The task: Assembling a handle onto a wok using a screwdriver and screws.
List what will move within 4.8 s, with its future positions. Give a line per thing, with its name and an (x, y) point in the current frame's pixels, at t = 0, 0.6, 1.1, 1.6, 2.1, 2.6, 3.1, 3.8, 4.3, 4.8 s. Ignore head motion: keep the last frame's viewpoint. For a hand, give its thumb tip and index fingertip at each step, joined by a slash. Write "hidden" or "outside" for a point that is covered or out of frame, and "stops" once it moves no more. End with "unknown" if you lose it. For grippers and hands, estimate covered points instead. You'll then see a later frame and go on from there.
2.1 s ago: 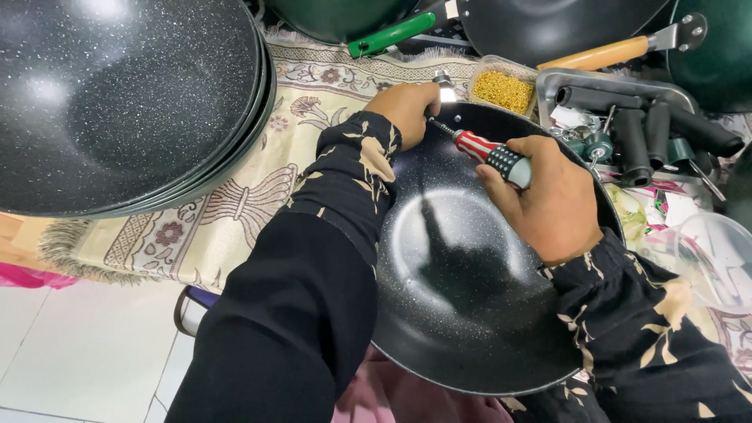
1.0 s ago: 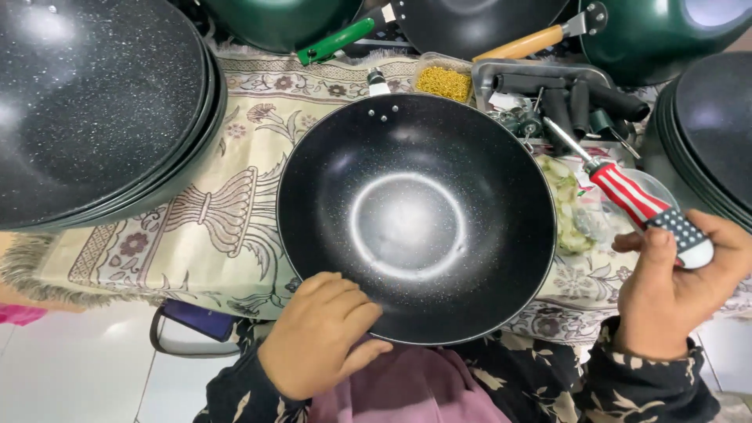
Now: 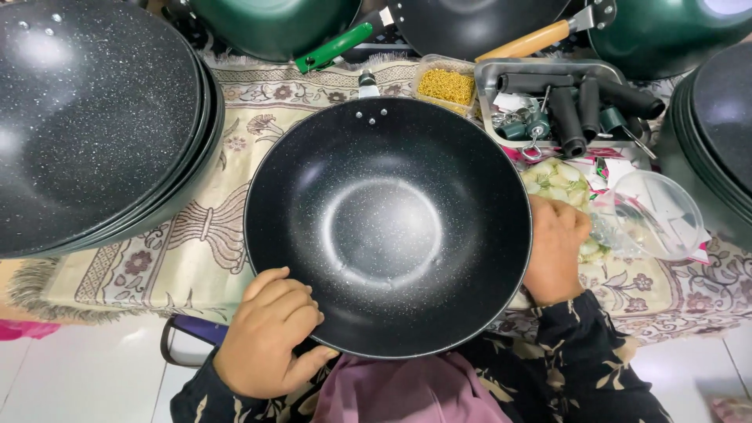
black speckled wok: (388, 227) (385, 217) (379, 212) (377, 211) (379, 208) (383, 208) (389, 209) (396, 209) stops
left hand: (335, 350)/(321, 321) (340, 335)/(319, 309) (352, 338)/(333, 313) (233, 269)/(220, 217) (258, 264)/(238, 210) (242, 263)/(233, 207) (266, 265)/(243, 210) (253, 255)/(249, 207) (279, 261)/(264, 213) (257, 262)/(255, 214)
right hand: (508, 223)/(520, 201) (500, 236)/(518, 197) (499, 239)/(525, 201) (489, 240)/(505, 207) (490, 242)/(509, 204) (492, 238)/(514, 201) (500, 243)/(521, 199) (503, 243)/(530, 196) (504, 243)/(529, 196) (512, 254)/(517, 228)

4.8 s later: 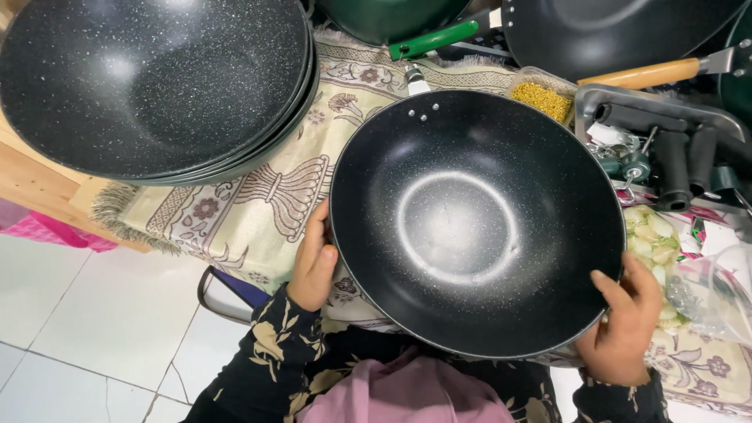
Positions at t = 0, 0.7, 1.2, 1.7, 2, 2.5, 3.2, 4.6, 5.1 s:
black speckled wok: (476, 223) (472, 231) (461, 231) (462, 224) (461, 222) (444, 190) (431, 160) (401, 168) (397, 173)
left hand: (331, 244)/(333, 196) (338, 243)/(338, 198) (305, 260)/(306, 214) (432, 391)/(429, 347) (431, 343)/(434, 308) (392, 302)/(392, 270) (365, 252)/(359, 227) (569, 222)/(579, 251) (573, 227)/(580, 249)
right hand: (583, 296)/(599, 271) (600, 291)/(598, 284) (575, 319)/(584, 296) (526, 363)/(534, 365) (555, 331)/(580, 297) (478, 304)/(493, 287) (545, 268)/(561, 251) (597, 205)/(589, 205) (643, 196)/(627, 191)

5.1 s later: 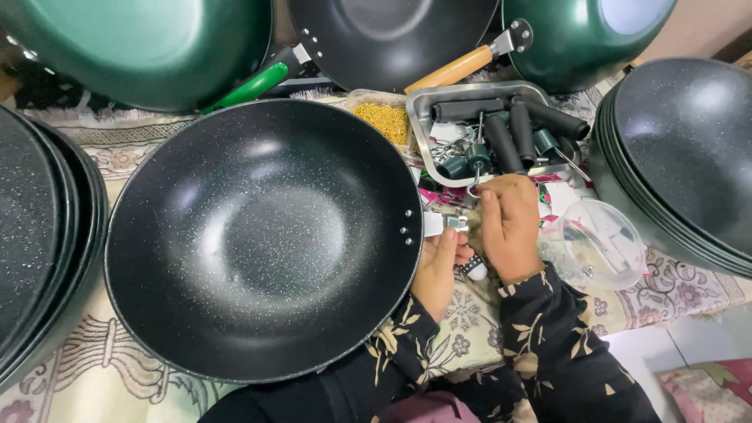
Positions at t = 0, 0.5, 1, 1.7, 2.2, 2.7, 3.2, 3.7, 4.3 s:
black tubular wok handle: (502, 145) (502, 145) (502, 145) (497, 142) (501, 150) (536, 202) (543, 231) (494, 219) (517, 202)
left hand: (449, 229)/(463, 244) (456, 230)/(466, 241) (464, 228)/(462, 231) (458, 228)/(453, 235) (457, 227)/(454, 237) (457, 224)/(454, 227) (450, 219)/(459, 225) (452, 226)/(454, 227) (447, 224)/(451, 228)
right hand: (490, 190)/(476, 188) (461, 202)/(469, 185) (463, 196)/(467, 181) (492, 175)/(511, 152) (501, 171)/(517, 156) (539, 199)/(579, 190) (519, 229)/(571, 204) (482, 234)/(503, 210) (506, 236)/(543, 222)

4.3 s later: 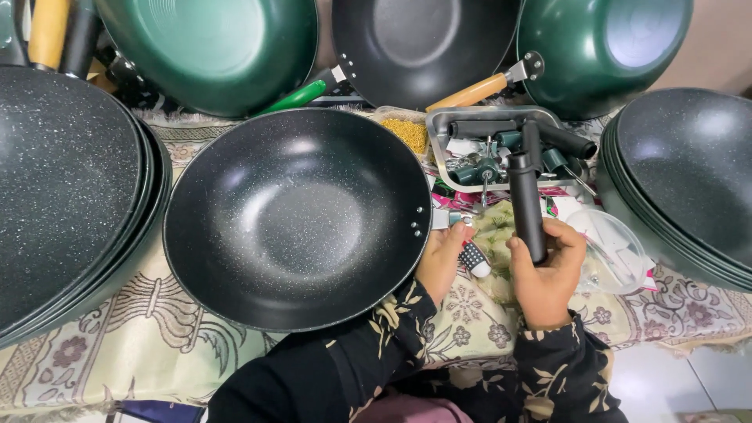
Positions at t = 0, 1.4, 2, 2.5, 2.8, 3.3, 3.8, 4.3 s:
black tubular wok handle: (526, 208) (540, 228) (535, 231) (536, 228) (539, 230) (533, 247) (554, 244) (527, 228)
right hand: (516, 240)/(550, 228) (583, 246)/(610, 227) (581, 246)/(606, 224) (576, 245)/(607, 224) (579, 245)/(611, 224) (566, 241)/(577, 215) (579, 239)/(577, 213) (575, 239)/(596, 233)

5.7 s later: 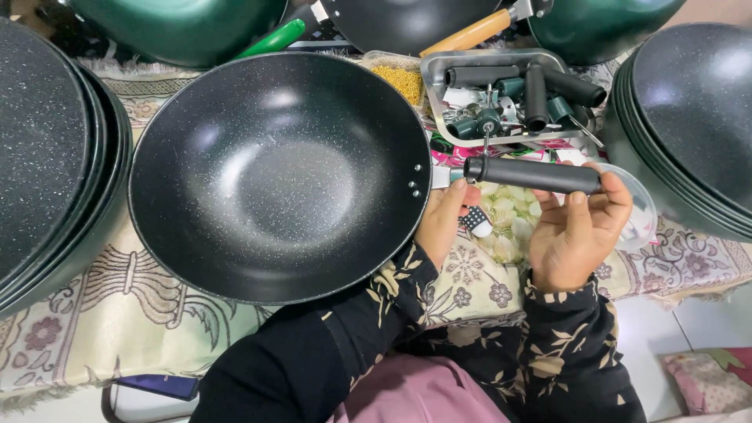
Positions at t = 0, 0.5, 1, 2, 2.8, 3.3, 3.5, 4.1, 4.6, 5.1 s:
black tubular wok handle: (532, 175) (526, 177) (544, 179) (545, 182) (544, 181) (544, 185) (546, 184) (544, 182) (549, 182) (549, 188)
right hand: (574, 195)/(608, 179) (569, 194)/(601, 169) (578, 192)/(619, 180) (578, 194)/(619, 177) (578, 195)/(620, 176) (582, 190)/(614, 182) (585, 192)/(616, 178) (588, 193)/(611, 173) (600, 194)/(611, 178) (599, 196)/(616, 186)

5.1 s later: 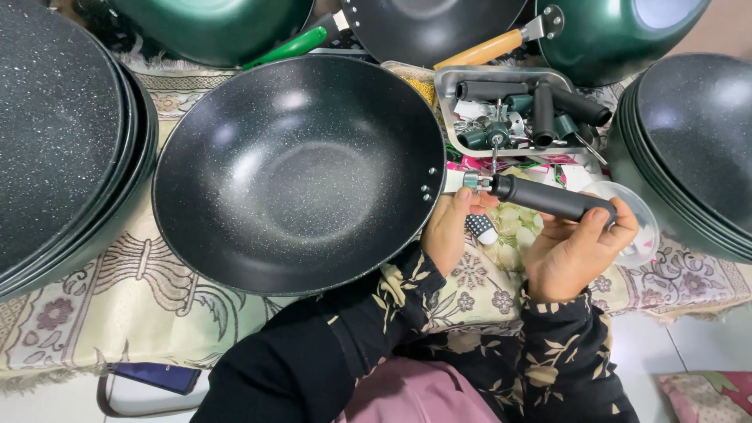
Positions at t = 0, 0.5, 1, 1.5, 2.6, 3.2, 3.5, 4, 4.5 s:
stars-and-stripes screwdriver: (475, 222) (475, 222) (475, 222) (475, 222) (475, 222) (475, 222) (475, 222) (475, 222) (507, 249)
black tubular wok handle: (552, 201) (555, 204) (550, 199) (536, 194) (521, 177) (529, 176) (524, 184) (534, 182) (535, 177)
left hand: (461, 192)/(482, 201) (460, 194)/(479, 200) (459, 195)/(475, 202) (462, 188)/(481, 199) (564, 223)/(572, 216) (569, 205)/(596, 191) (549, 192)/(576, 170) (549, 186)/(563, 173) (542, 178)/(557, 167)
right hand: (600, 210)/(616, 202) (605, 217)/(627, 207) (579, 212)/(620, 192) (573, 206)/(607, 186) (572, 194)/(593, 167) (578, 202)/(589, 170) (577, 207)/(584, 183) (480, 255)/(492, 250) (478, 246)/(494, 235)

